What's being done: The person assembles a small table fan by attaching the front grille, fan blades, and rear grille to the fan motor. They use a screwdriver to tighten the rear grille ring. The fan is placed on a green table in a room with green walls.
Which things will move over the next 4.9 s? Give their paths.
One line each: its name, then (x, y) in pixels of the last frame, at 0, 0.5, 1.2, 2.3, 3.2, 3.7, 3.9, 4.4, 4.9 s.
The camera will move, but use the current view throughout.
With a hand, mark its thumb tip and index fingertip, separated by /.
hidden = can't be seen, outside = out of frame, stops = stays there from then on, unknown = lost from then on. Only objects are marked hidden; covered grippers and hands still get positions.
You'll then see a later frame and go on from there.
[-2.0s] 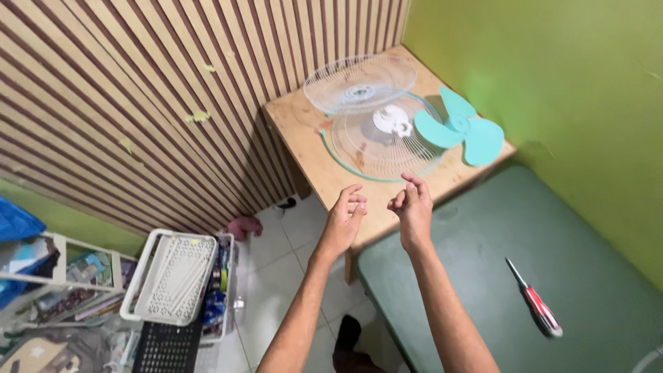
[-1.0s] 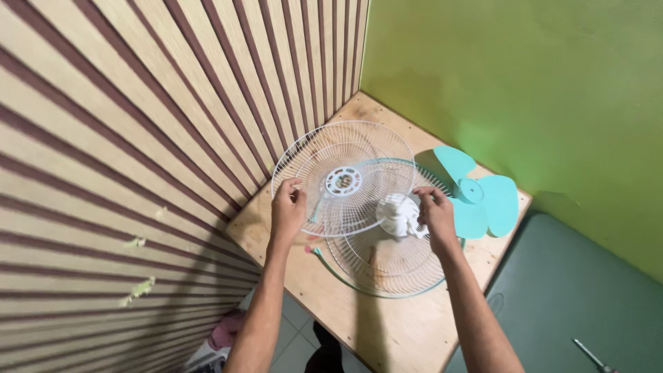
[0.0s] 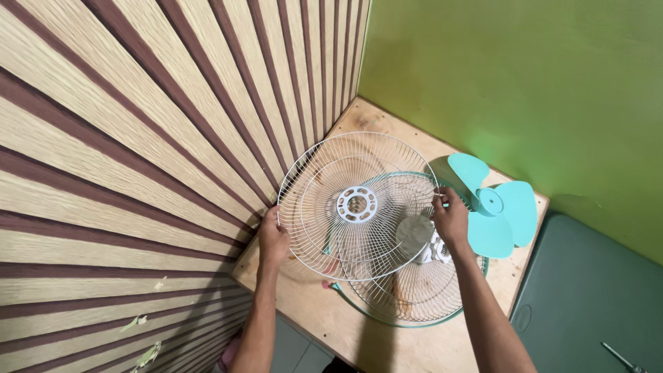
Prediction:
white wire rear fan grille: (357, 205) (408, 196) (637, 339) outside outside outside outside outside outside
left hand: (280, 232)/(277, 207) (313, 210)/(299, 178) (512, 289)/(518, 252) outside outside outside outside outside outside
right hand: (436, 197)/(437, 191) (508, 220)/(509, 208) outside outside outside outside outside outside outside

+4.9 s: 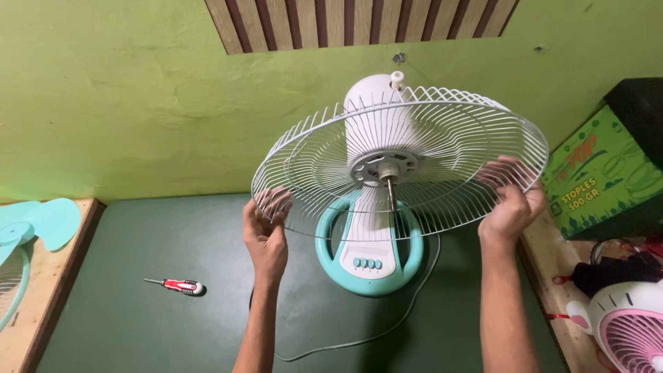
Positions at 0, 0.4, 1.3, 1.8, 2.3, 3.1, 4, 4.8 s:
left hand: (281, 210)/(267, 191) (289, 208)/(283, 185) (291, 203)/(286, 184) (283, 201)/(289, 189) (280, 201)/(283, 190) (284, 181)/(257, 142) (272, 184)/(275, 166) (272, 176)/(273, 157)
right hand: (503, 187)/(507, 158) (506, 171)/(503, 149) (446, 199)/(419, 208) (390, 182)/(383, 201) (401, 190)/(385, 207) (517, 174)/(509, 168) (494, 190)/(488, 187) (476, 191)/(464, 191)

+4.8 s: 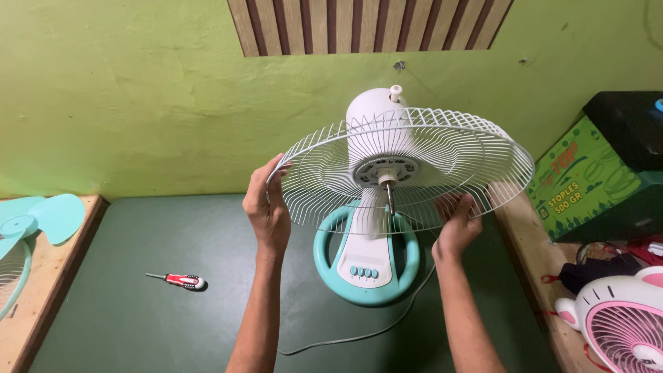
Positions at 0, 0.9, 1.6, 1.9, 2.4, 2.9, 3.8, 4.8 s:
left hand: (277, 174)/(279, 156) (286, 212)/(265, 187) (195, 322)/(207, 334) outside outside outside outside outside
right hand: (469, 196)/(458, 196) (484, 235)/(478, 233) (287, 276)/(285, 297) (137, 334)/(131, 336) outside outside outside outside

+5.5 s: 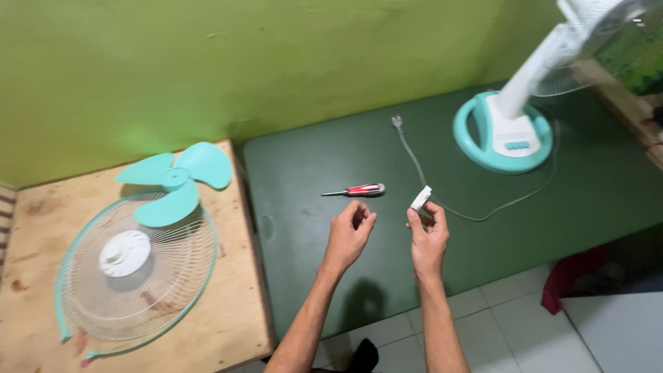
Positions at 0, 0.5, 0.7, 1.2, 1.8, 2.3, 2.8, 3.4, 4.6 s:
white plastic locking ring: (421, 199) (570, 194) (621, 184) outside outside (652, 22) (648, 16) (656, 11) (649, 13)
left hand: (374, 214)/(366, 217) (512, 197)/(509, 190) (562, 181)/(558, 173) (634, 105)/(632, 97) (624, 65)/(633, 58) (631, 29)/(617, 39) (641, 27)/(643, 13) outside outside/(654, 7)
right hand: (411, 210)/(417, 202) (555, 207)/(570, 199) (604, 198)/(646, 183) outside (658, 62)/outside (637, 42)/outside (635, 38)/outside (636, 30)/outside (641, 34)/(662, 13)

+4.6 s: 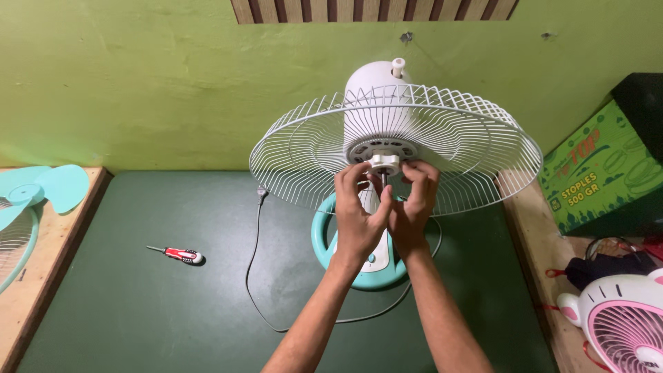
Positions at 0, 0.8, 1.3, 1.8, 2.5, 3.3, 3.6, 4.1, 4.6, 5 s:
left hand: (388, 189)/(366, 162) (385, 190)/(382, 162) (389, 189)/(365, 157) (391, 188)/(381, 156) (386, 186)/(359, 153) (388, 188)/(356, 153) (388, 188)/(372, 155) (388, 189)/(353, 153) (385, 189)/(360, 154) (383, 190)/(354, 153)
right hand: (381, 183)/(402, 166) (385, 184)/(408, 166) (389, 184)/(405, 160) (387, 188)/(402, 161) (386, 186)/(407, 169) (386, 188)/(402, 162) (387, 187)/(403, 169) (387, 187)/(404, 167) (392, 187)/(406, 164) (401, 192)/(415, 172)

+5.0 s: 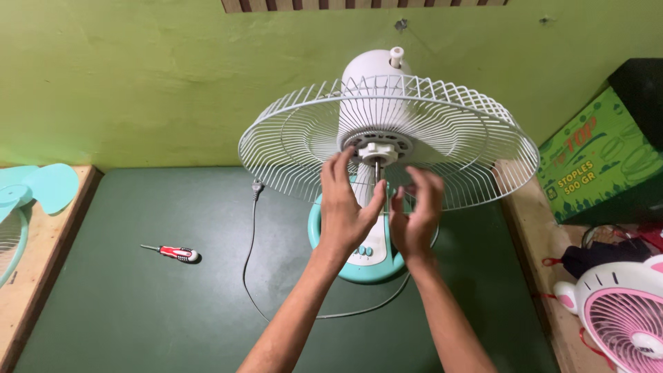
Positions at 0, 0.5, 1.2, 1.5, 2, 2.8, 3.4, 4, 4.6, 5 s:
left hand: (380, 184)/(349, 146) (385, 177)/(365, 146) (379, 177)/(355, 139) (379, 179)/(380, 144) (381, 179)/(363, 140) (380, 180)/(374, 142) (379, 179)/(366, 141) (389, 168)/(375, 138) (372, 161)/(379, 138) (375, 169)/(394, 145)
right hand: (398, 186)/(413, 165) (509, 142)/(541, 127) (512, 136)/(505, 125) (506, 136)/(498, 126) (510, 131)/(499, 113) (505, 131)/(494, 119) (499, 132)/(490, 119) (501, 128)/(491, 117) stops

